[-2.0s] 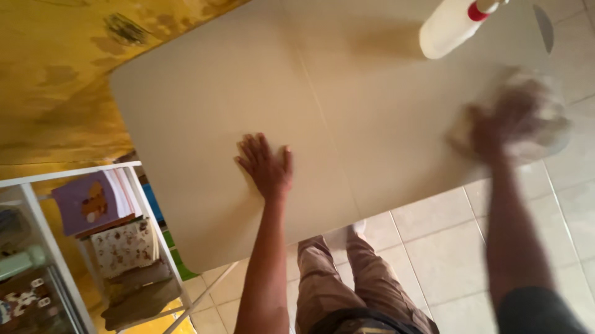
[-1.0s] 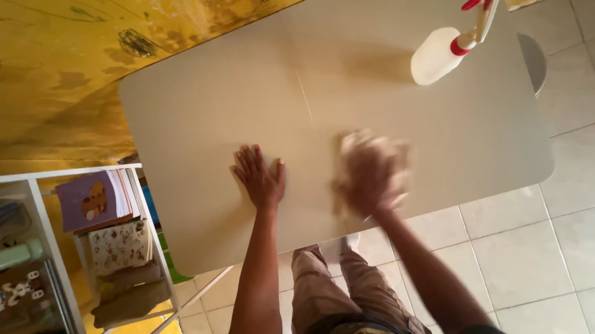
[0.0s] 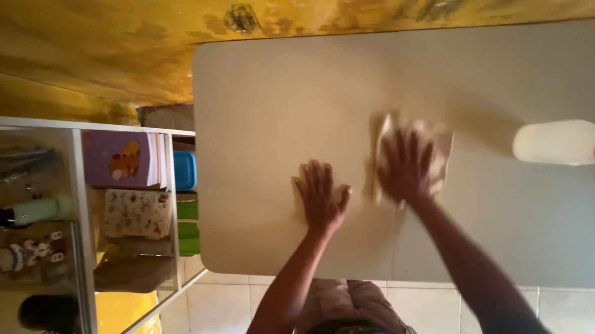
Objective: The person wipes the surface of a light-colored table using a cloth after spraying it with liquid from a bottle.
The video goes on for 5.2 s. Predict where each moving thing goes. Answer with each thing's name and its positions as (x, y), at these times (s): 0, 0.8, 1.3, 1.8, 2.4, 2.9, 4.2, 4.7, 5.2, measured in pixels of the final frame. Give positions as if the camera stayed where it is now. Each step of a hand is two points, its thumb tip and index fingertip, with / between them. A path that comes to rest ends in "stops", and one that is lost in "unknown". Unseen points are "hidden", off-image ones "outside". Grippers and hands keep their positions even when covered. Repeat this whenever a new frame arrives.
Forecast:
beige cleaning cloth: (413, 161) (408, 237) (429, 74) (439, 191) (433, 164) outside (486, 239) (455, 154) outside
white spray bottle with red nozzle: (558, 142) (558, 142) (558, 142) (558, 142) (558, 142) (558, 142) (322, 137) (327, 139) (331, 139)
left hand: (348, 188)/(325, 164) (339, 186)/(316, 162) (347, 188)/(324, 164) (345, 186)/(322, 162) (334, 195)/(319, 172) (495, 189)/(493, 160) (333, 142)/(328, 132) (346, 152)/(328, 127) (391, 182)/(386, 164)
right hand: (379, 168)/(387, 138) (372, 243)/(380, 214) (389, 75)/(412, 51) (401, 199)/(415, 172) (393, 173)/(409, 138) (544, 233)/(582, 214) (435, 234)/(463, 201) (419, 155)/(447, 126) (536, 203)/(577, 178)

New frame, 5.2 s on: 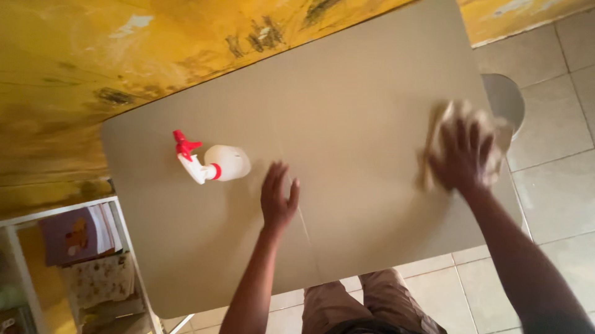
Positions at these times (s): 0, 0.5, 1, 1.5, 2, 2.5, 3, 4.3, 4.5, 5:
beige cleaning cloth: (467, 146) (443, 212) (446, 53) (396, 135) (384, 64) (428, 43) (365, 116) (346, 149) (421, 202) (367, 157)
left hand: (296, 181)/(285, 168) (297, 152)/(274, 132) (304, 149)/(278, 129) (300, 144)/(277, 127) (302, 144)/(277, 126) (302, 146)/(277, 127) (303, 148)/(273, 128) (304, 150)/(277, 129) (306, 153)/(287, 133) (307, 167)/(295, 149)
right hand: (422, 154)/(444, 122) (400, 221)/(420, 185) (403, 59)/(432, 29) (363, 157)/(369, 122) (359, 75)/(372, 37) (385, 54)/(408, 21) (337, 135)/(344, 109) (317, 164)/(324, 133) (388, 218)/(404, 189) (335, 174)/(346, 142)

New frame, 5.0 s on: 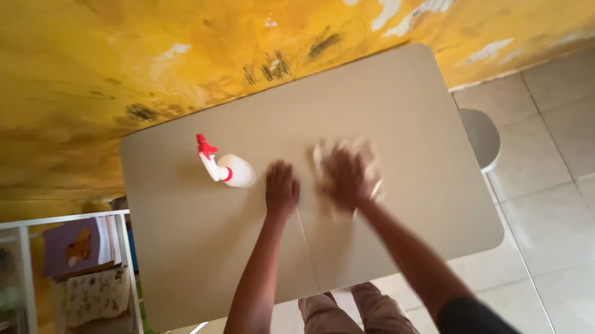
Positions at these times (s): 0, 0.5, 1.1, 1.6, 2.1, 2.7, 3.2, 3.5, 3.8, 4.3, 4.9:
beige cleaning cloth: (348, 173) (401, 151) (392, 222) (335, 229) (397, 178) (479, 211) (390, 236) (474, 184) (466, 219) (435, 89) (293, 112)
left hand: (298, 182)/(288, 166) (286, 223)/(272, 205) (280, 229)/(266, 211) (278, 231)/(265, 212) (279, 230)/(265, 212) (281, 229)/(268, 211) (296, 218)/(284, 201) (312, 200)/(297, 182) (313, 201)/(297, 183) (319, 198)/(299, 181) (321, 199)/(295, 182)
right hand: (321, 187)/(331, 161) (369, 154)/(386, 130) (360, 233)/(373, 201) (302, 241)/(313, 212) (364, 179)/(384, 157) (441, 206)/(468, 178) (365, 248)/(371, 228) (455, 184)/(478, 165) (435, 228)/(451, 201) (414, 89)/(434, 69) (273, 129)/(270, 111)

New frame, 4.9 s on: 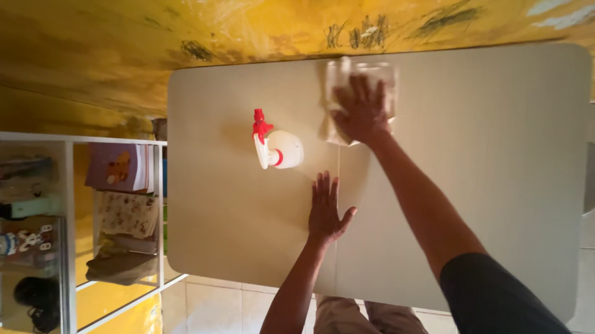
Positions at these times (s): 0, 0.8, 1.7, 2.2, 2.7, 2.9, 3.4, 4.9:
beige cleaning cloth: (362, 100) (508, 185) (392, 244) (361, 274) (297, 252) (328, 232) (289, 132) (332, 164)
white spray bottle with red nozzle: (281, 150) (281, 150) (281, 150) (281, 150) (281, 150) (280, 150) (242, 192) (146, 230)
left hand: (354, 208)/(334, 179) (334, 209)/(325, 183) (284, 265)/(276, 243) (257, 237)/(247, 220) (288, 166)/(258, 139) (289, 160)/(274, 141) (246, 200)/(229, 182) (126, 238)/(141, 219)
right hand: (332, 112)/(337, 89) (476, 179)/(491, 172) (363, 234)/(383, 214) (337, 271)/(346, 246) (282, 269)/(282, 240) (311, 250)/(312, 216) (272, 149)/(272, 123) (308, 163)/(326, 142)

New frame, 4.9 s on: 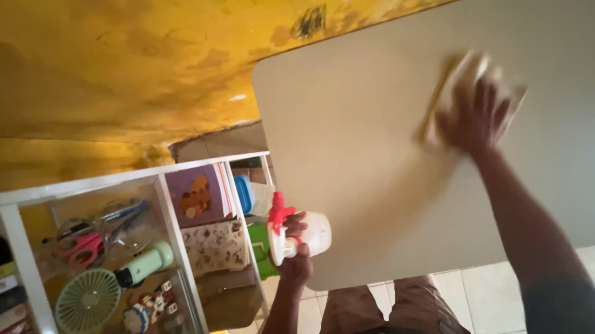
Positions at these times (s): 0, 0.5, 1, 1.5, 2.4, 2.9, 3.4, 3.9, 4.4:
beige cleaning cloth: (474, 104) (311, 178) (468, 159) (343, 251) (342, 261) (460, 242) outside outside outside
white spray bottle with red nozzle: (303, 235) (303, 264) (316, 284) (325, 325) (339, 331) (376, 292) (439, 245) (485, 200) (520, 183)
left hand: (305, 245)/(297, 223) (310, 281)/(295, 249) (321, 307)/(312, 291) outside outside (402, 312)/(395, 297) (496, 262)/(483, 251) (559, 195)/(537, 185) outside/(568, 160)
right hand: (437, 114)/(460, 83) (294, 202)/(287, 170) (435, 163)/(445, 143) (333, 272)/(323, 253) (332, 289)/(321, 275) (438, 257)/(435, 237) (569, 229)/(574, 211) outside outside

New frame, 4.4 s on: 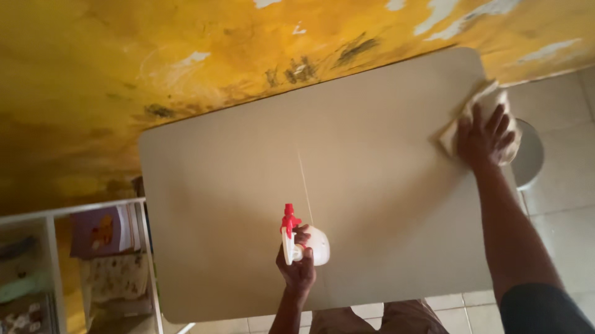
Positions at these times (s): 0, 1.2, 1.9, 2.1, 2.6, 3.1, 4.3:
beige cleaning cloth: (482, 125) (474, 137) (447, 250) (492, 195) (333, 245) (453, 262) (491, 260)
white spray bottle with red nozzle: (309, 246) (305, 252) (297, 266) (298, 266) (298, 269) (357, 266) (360, 300)
left hand: (309, 246)/(304, 237) (308, 258)/(300, 241) (298, 273)/(293, 263) (300, 271)/(294, 259) (298, 278)/(292, 262) (360, 272)/(345, 246) (365, 311)/(350, 282)
right hand: (463, 119)/(478, 104) (444, 136)/(460, 117) (410, 246)/(419, 227) (464, 193)/(482, 176) (313, 265)/(312, 235) (417, 268)/(427, 244) (463, 256)/(480, 236)

